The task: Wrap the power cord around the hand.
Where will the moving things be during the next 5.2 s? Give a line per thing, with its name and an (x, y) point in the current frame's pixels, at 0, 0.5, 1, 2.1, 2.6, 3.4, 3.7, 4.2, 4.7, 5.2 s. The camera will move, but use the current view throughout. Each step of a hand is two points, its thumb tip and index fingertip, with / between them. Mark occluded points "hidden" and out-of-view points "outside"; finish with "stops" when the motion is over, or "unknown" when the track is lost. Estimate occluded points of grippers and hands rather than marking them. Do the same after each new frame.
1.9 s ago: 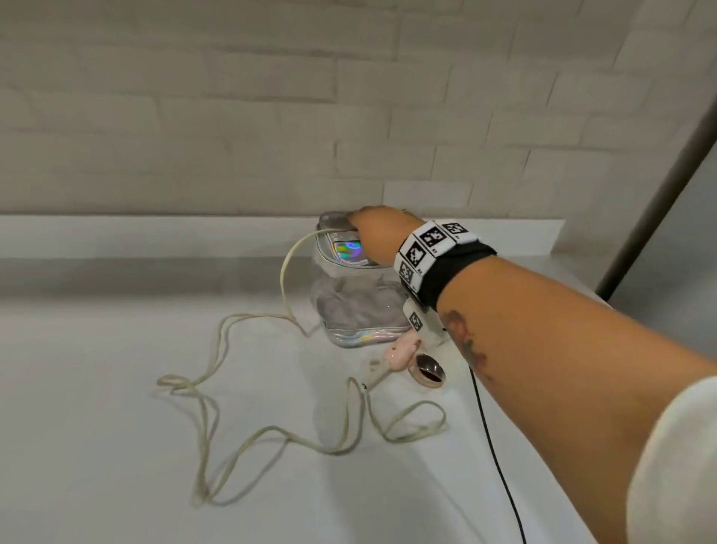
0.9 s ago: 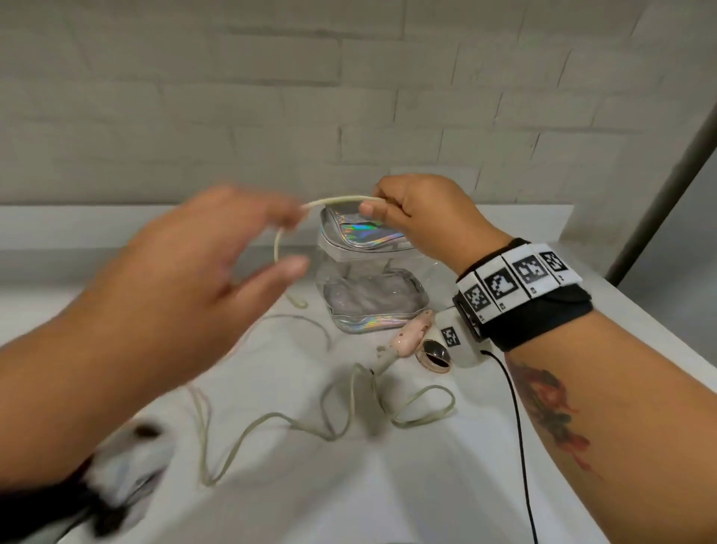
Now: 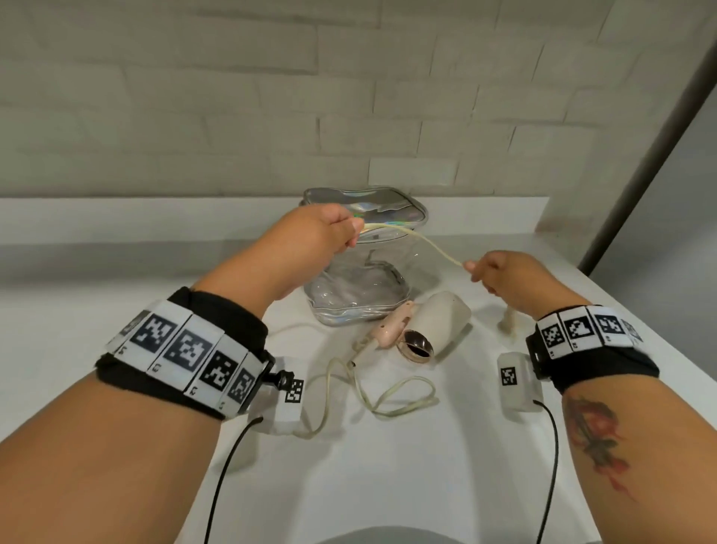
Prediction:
cream power cord with plug: (398, 228) (375, 218) (404, 226) (404, 248) (409, 240) (394, 243) (398, 239) (377, 240) (400, 249) (363, 247)
left hand: (360, 220)/(353, 245) (378, 206)/(371, 236) (377, 229)/(366, 254) (395, 240)/(387, 265) (381, 248)/(372, 271) (383, 247)/(375, 270) (338, 245)/(336, 268) (382, 233)/(385, 249) (347, 257)/(342, 277) (370, 237)/(377, 254)
right hand: (465, 262)/(474, 282) (379, 196)/(388, 223) (450, 200)/(443, 227) (415, 213)/(409, 220) (445, 196)/(443, 186) (400, 200)/(402, 184) (470, 188)/(479, 176) (375, 199)/(370, 188) (468, 200)/(470, 198) (359, 198)/(359, 193)

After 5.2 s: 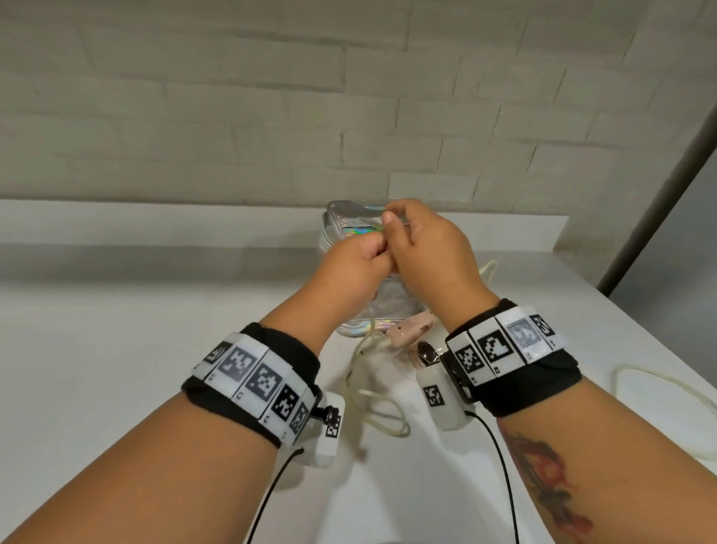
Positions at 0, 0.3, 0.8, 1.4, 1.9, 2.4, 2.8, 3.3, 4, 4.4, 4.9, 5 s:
cream power cord with plug: (387, 260) (417, 247) (370, 266) (384, 215) (407, 188) (396, 219) (410, 238) (351, 242) (400, 221) (356, 243) (336, 227) (353, 253)
pink and white hair dryer: (420, 339) (420, 339) (420, 339) (433, 420) (378, 400) (385, 414) (402, 413) (367, 381) (338, 353) (357, 363) (358, 354) (354, 354)
left hand: (394, 251)/(402, 268) (394, 273)/(378, 300) (369, 252)/(374, 265) (366, 237)/(355, 259) (326, 217)/(319, 229) (380, 222)/(374, 257) (400, 288)/(386, 311) (364, 277)/(367, 198) (414, 251)/(439, 274) (396, 259)/(400, 205) (373, 209)/(332, 181) (362, 208)/(352, 188)
right hand: (386, 213)/(385, 208) (455, 191)/(453, 195) (360, 226)/(360, 209) (415, 194)/(430, 211) (487, 160)/(497, 185) (413, 240)/(399, 182) (427, 204)/(412, 219) (384, 309)/(385, 321) (419, 197)/(425, 205) (386, 270)/(379, 271) (383, 304)/(391, 314) (388, 274)/(388, 285)

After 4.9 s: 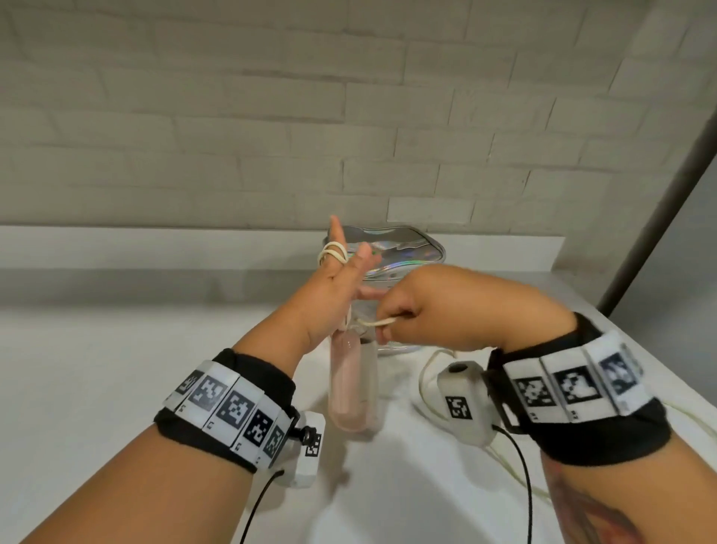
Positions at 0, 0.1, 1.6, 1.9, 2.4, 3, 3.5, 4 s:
cream power cord with plug: (335, 256) (351, 281) (380, 293) (338, 275) (344, 278) (371, 296) (318, 272) (371, 295)
pink and white hair dryer: (354, 384) (349, 384) (353, 408) (352, 391) (349, 391) (350, 406) (349, 395) (350, 411)
left hand: (370, 239)/(331, 211) (359, 238)/(350, 217) (409, 300)/(444, 315) (358, 246)/(353, 214) (372, 256)/(356, 230) (390, 319)/(439, 318) (343, 246)/(312, 208) (408, 318)/(427, 331)
right hand: (380, 331)/(388, 340) (384, 302)/(384, 313) (373, 253)/(387, 260) (360, 315)/(352, 318) (386, 292)/(382, 301) (376, 253)/(399, 278) (378, 336)/(374, 340) (395, 231)/(404, 239)

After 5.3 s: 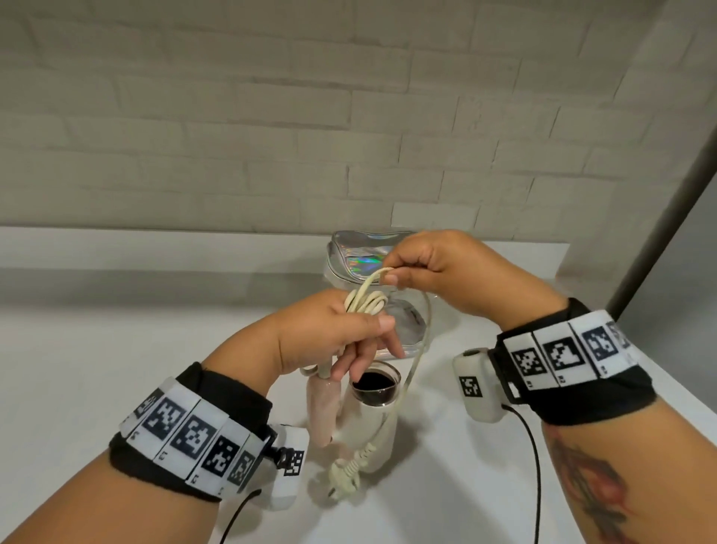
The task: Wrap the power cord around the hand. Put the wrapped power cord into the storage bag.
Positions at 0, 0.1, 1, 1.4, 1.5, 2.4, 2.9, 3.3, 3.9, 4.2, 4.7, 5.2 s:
cream power cord with plug: (365, 301) (366, 296) (369, 304) (381, 305) (381, 306) (381, 309) (382, 306) (385, 306) (360, 295) (381, 305) (395, 317) (390, 316)
pink and white hair dryer: (361, 417) (361, 416) (354, 414) (355, 400) (357, 403) (377, 413) (384, 410) (387, 408) (379, 391) (388, 395) (392, 409) (387, 412)
left hand: (392, 320)/(399, 355) (393, 306)/(410, 346) (397, 334)/(391, 352) (383, 306)/(381, 303) (383, 291)/(384, 296) (376, 281)/(377, 294) (382, 273)/(376, 271) (388, 271)/(387, 269) (357, 260)/(364, 270) (381, 269)/(374, 282) (388, 283)/(388, 298) (385, 282)/(387, 290)
right hand: (379, 279)/(383, 283) (374, 285)/(378, 295) (376, 281)/(350, 254) (388, 262)/(378, 271) (392, 267)/(380, 275) (398, 305)/(382, 301) (380, 305)/(368, 296) (395, 279)/(372, 274) (370, 311)/(355, 288) (402, 213)/(382, 198) (413, 309)/(399, 306) (397, 316)/(380, 308)

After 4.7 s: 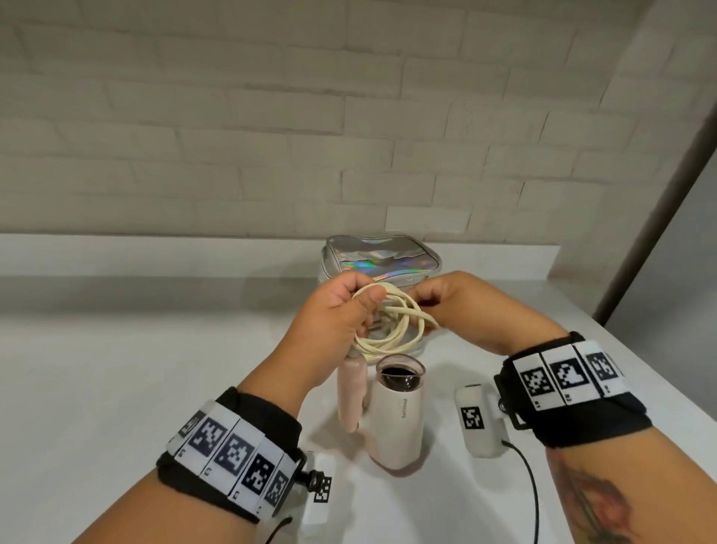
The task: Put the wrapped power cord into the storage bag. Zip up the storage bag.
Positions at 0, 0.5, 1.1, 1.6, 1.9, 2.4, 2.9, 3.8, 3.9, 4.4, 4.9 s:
cream power cord with plug: (390, 321) (385, 321) (370, 305) (357, 302) (354, 308) (359, 308) (379, 294) (327, 220) (319, 198) (395, 142) (410, 296)
pink and white hair dryer: (388, 413) (379, 414) (377, 412) (364, 399) (363, 365) (364, 371) (371, 371) (333, 320) (330, 304) (384, 190) (397, 306)
clear storage bag with holographic lid: (381, 275) (381, 275) (381, 275) (381, 275) (381, 275) (381, 275) (381, 275) (380, 292) (379, 290) (394, 320) (374, 323)
left hand: (382, 288)/(383, 302) (380, 287)/(382, 295) (355, 276)/(350, 269) (350, 272)/(338, 264) (348, 275)/(333, 255) (370, 308)/(348, 263) (376, 322)/(381, 314) (329, 246)/(333, 243) (320, 225)/(323, 224) (373, 172)/(369, 130) (376, 296)/(389, 288)
right hand: (407, 313)/(394, 310) (391, 320)/(375, 312) (350, 331)/(350, 278) (386, 236)/(386, 213) (409, 309)/(393, 284) (380, 326)/(372, 322) (391, 313)/(382, 308) (421, 278)/(395, 268) (424, 281)/(401, 278) (417, 179)/(410, 178) (424, 206)/(415, 205)

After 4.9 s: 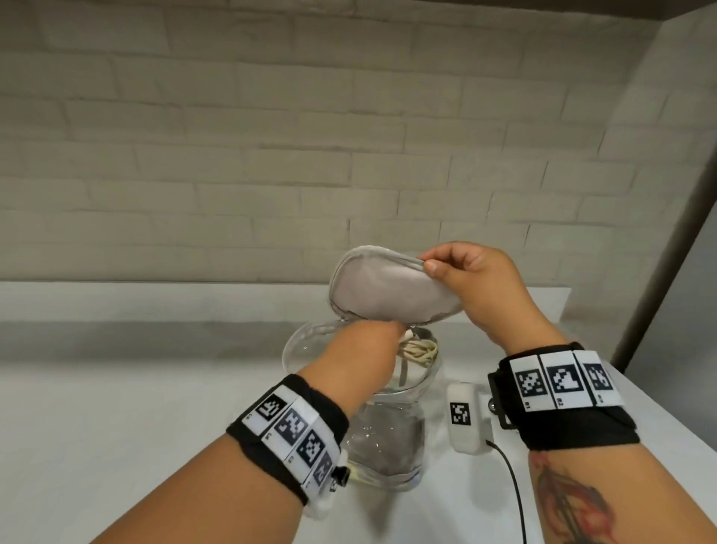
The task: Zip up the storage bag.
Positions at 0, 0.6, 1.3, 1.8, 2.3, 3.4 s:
cream power cord with plug: (418, 350) (414, 375) (431, 414) hidden hidden hidden
pink and white hair dryer: (403, 372) (367, 410) (371, 424) (356, 397) stops
clear storage bag with holographic lid: (379, 398) (372, 399) (383, 413) (362, 375) (358, 380) (373, 388)
left hand: (383, 350)/(397, 341) (412, 381)/(407, 363) (402, 337)/(401, 342) (349, 301)/(347, 305) (347, 304)/(340, 307) (321, 320)/(319, 330)
right hand: (429, 263)/(420, 262) (399, 298)/(381, 311) (417, 348)/(404, 345) (422, 336)/(418, 342) (353, 374)/(368, 391) (381, 313)/(394, 316)

